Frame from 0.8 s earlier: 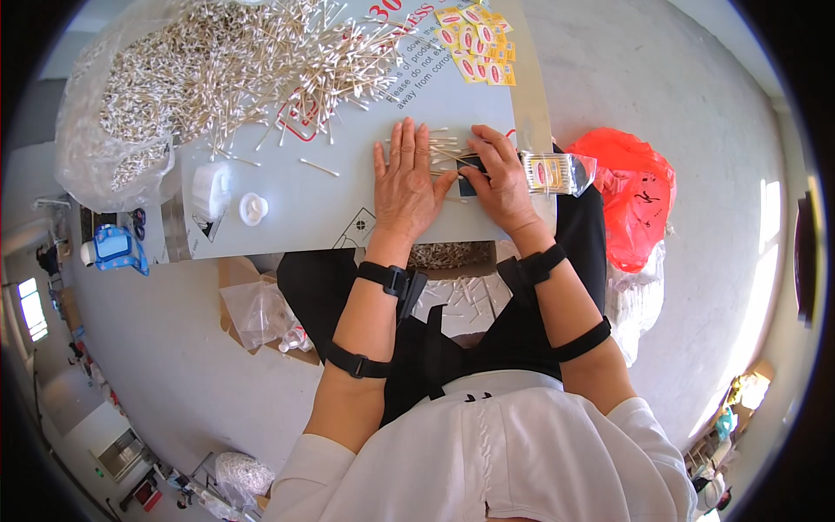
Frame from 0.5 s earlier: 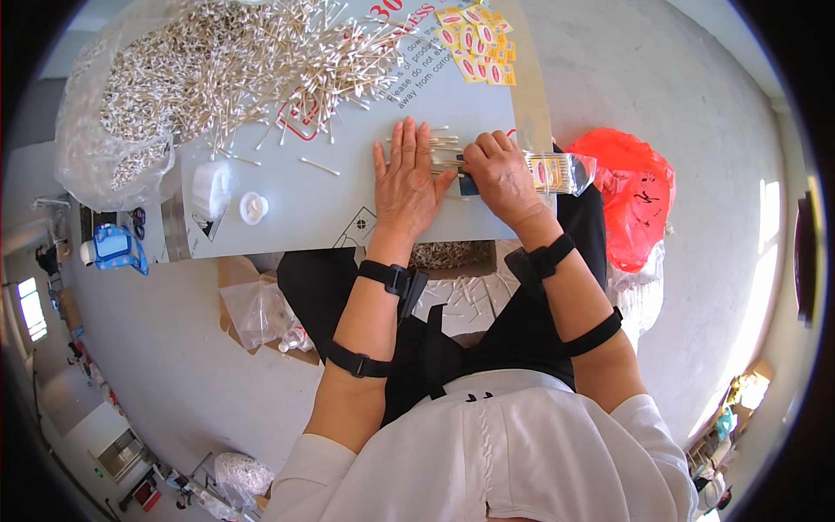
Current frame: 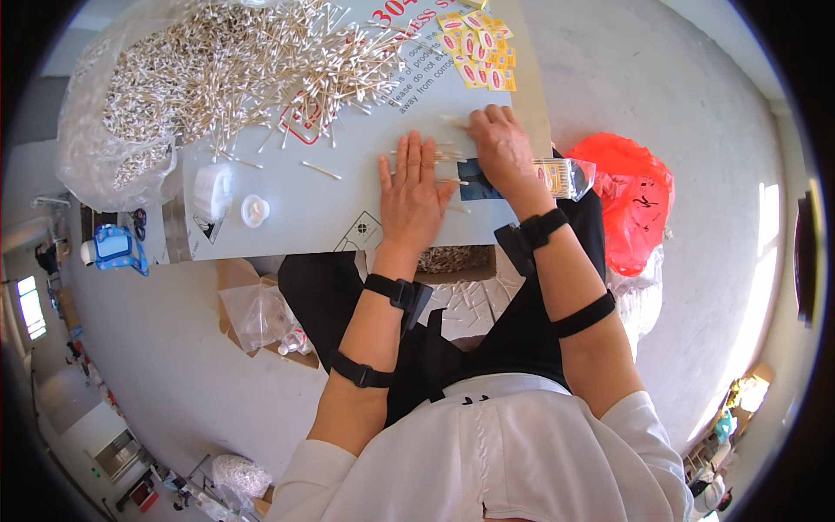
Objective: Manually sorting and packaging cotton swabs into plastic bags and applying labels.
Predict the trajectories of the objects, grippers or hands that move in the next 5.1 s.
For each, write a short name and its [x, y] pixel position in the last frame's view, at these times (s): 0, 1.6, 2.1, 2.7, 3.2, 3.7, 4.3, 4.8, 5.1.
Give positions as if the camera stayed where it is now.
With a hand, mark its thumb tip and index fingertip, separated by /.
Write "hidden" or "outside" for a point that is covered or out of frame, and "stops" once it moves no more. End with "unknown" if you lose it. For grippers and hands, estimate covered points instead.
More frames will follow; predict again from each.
small bunch of cotton swabs: [444, 159] [452, 154] [457, 152] [461, 152] [460, 152] [457, 169] stops
left hand: [452, 184]/[427, 140] [422, 139]/[410, 114] [438, 142]/[436, 138] [444, 158]/[443, 154] [442, 182]/[446, 168] [426, 135]/[426, 112] [418, 146]/[405, 113] [460, 196]/[430, 147] [462, 190]/[431, 137]
right hand: [480, 134]/[477, 128] [477, 122]/[470, 106] [484, 131]/[478, 120] [495, 130]/[484, 118] [497, 128]/[483, 116] [484, 133]/[473, 115] [488, 141]/[475, 122] [497, 137]/[474, 123] [498, 147]/[483, 127]

